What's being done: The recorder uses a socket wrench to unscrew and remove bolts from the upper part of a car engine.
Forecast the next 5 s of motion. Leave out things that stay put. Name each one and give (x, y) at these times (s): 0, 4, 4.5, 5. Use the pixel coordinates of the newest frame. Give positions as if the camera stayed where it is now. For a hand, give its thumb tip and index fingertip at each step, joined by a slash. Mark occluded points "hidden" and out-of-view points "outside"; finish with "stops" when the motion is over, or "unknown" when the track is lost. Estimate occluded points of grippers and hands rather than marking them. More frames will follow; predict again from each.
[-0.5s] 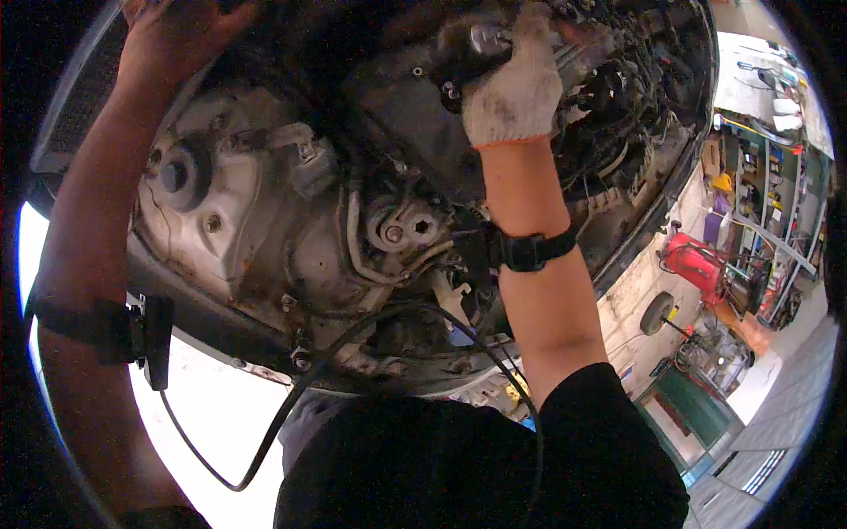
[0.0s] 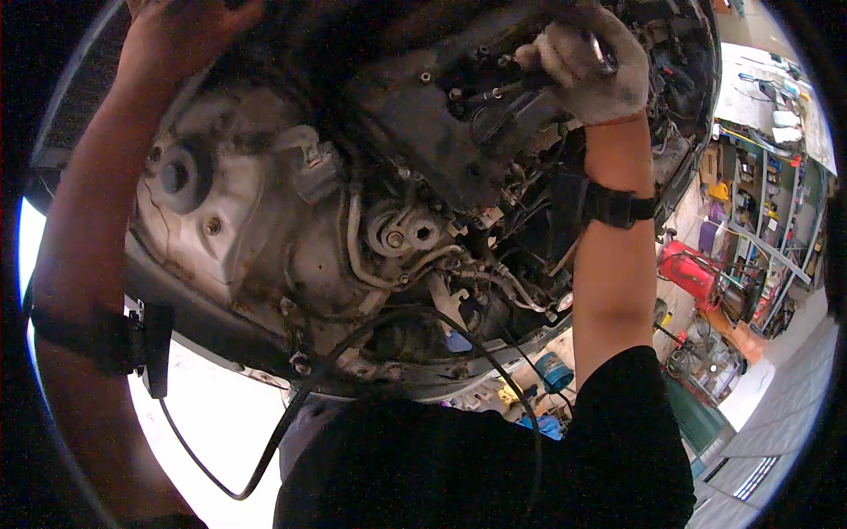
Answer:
ratchet socket wrench with orange and black handle: (598, 52) (571, 55) (554, 94) (556, 102)
right hand: (602, 2)/outside (552, 40)/(528, 34) (624, 75)/(611, 77) (657, 100)/(644, 111)

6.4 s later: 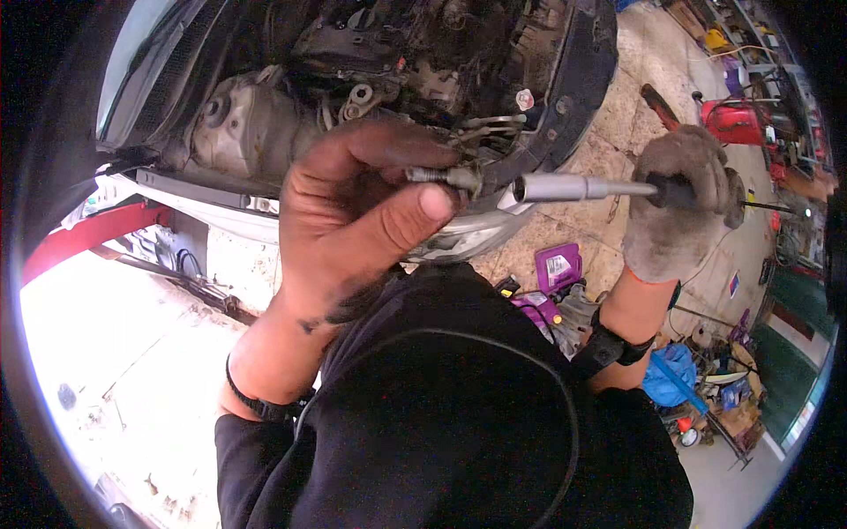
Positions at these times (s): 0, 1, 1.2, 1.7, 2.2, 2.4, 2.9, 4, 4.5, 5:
ratchet socket wrench with orange and black handle: (625, 189) (387, 479) (352, 489) (318, 509) (291, 483) (258, 477) (211, 471) (325, 335) (440, 336) (387, 227)
silver flanged bolt: (446, 176) (291, 444) (256, 433) (234, 403) (220, 383) (208, 375) (166, 363) (231, 131) hidden hidden
left hand: (445, 212)/(428, 156) (280, 449)/(270, 421) (245, 424)/(236, 417) (219, 395)/(209, 373) (207, 380)/(193, 348) (197, 374)/(188, 337) (164, 355)/(152, 335) (211, 138)/(228, 126) (183, 95)/(176, 99) (267, 150)/(277, 134)
right hand: (739, 171)/(720, 159) (301, 425)/(313, 408) (273, 426)/(286, 402) (248, 396)/(243, 403) (239, 390)/(235, 357) (229, 386)/(206, 362) (209, 372)/(178, 365) (294, 288)/(293, 256) (394, 298)/(405, 254) (382, 215)/(367, 157)

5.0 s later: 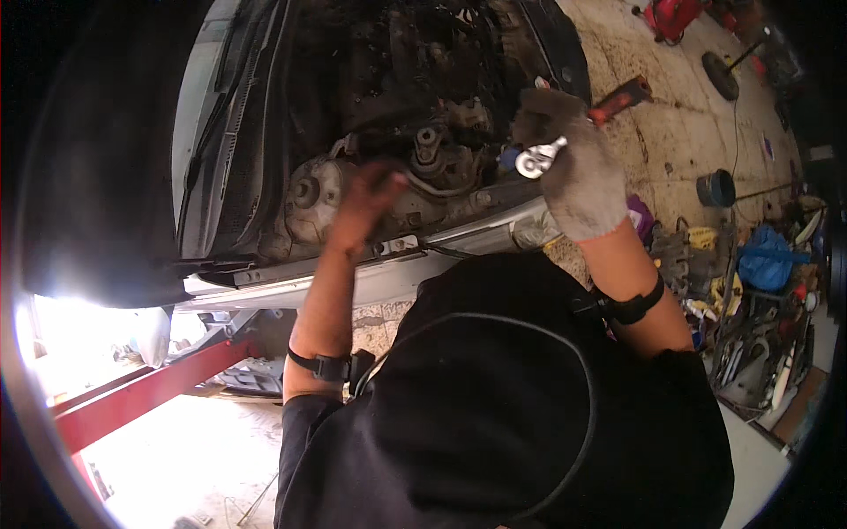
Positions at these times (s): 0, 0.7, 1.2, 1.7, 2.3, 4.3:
ratchet socket wrench with orange and black handle: (559, 143) (502, 194) (328, 134) (333, 129) (329, 123) (320, 145)
left hand: (395, 182)/(390, 176) (465, 164)/(481, 156) (344, 130)/(338, 135) (347, 123)/(331, 132) (343, 121)/(325, 122) (326, 147)/(315, 155)
right hand: (548, 142)/(530, 102) (504, 203)/(465, 157) (527, 140)/(522, 126) (537, 147)/(536, 137) (533, 148)/(534, 138) (336, 131)/(339, 134)

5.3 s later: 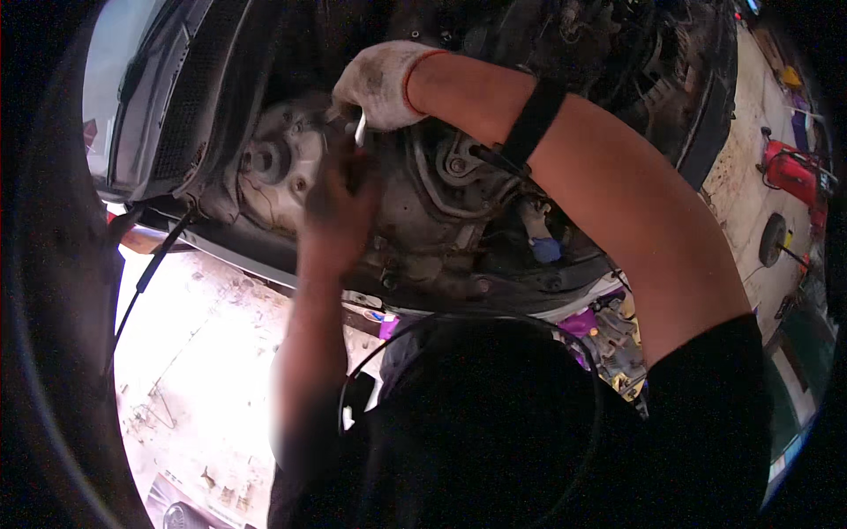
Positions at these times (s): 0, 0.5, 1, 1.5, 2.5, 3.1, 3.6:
ratchet socket wrench with orange and black handle: (361, 130) (337, 139) (335, 76) (281, 75) hidden hidden hidden
left hand: (363, 168)/(334, 136) (224, 91)/(190, 78) (216, 88)/(182, 82) (219, 84)/(185, 78) (275, 90)/(255, 68) (287, 98)/(263, 105) (332, 107)/(316, 89)
right hand: (371, 105)/(356, 103) (373, 100)/(358, 101) (353, 87)/(364, 74) (297, 83)/(293, 69) (295, 79)/(302, 70) (301, 75)/(307, 68) (308, 77)/(296, 70)

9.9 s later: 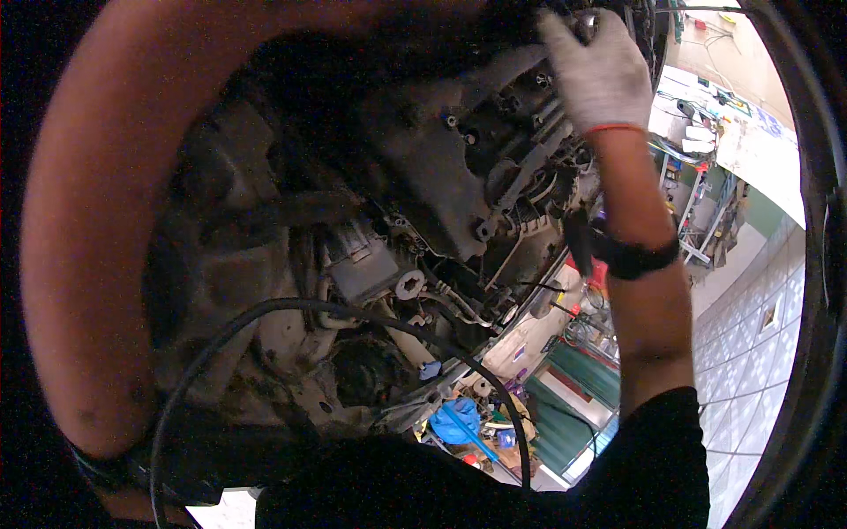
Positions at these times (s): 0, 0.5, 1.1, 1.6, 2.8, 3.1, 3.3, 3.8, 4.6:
ratchet socket wrench with orange and black handle: (586, 25) (588, 51) (587, 86) (590, 37) (644, 9) (628, 8) (596, 13) hidden hidden
left hand: (508, 6)/(498, 3) (568, 31)/(535, 14) (597, 31)/(568, 23) (606, 50)/(559, 27) outside outside outside outside (538, 4)/outside
right hand: (558, 20)/(589, 22) (563, 27)/(600, 19) (579, 83)/(591, 76) (581, 23)/outside (611, 11)/outside (601, 13)/(611, 6) (575, 16)/outside (591, 9)/(596, 2) outside

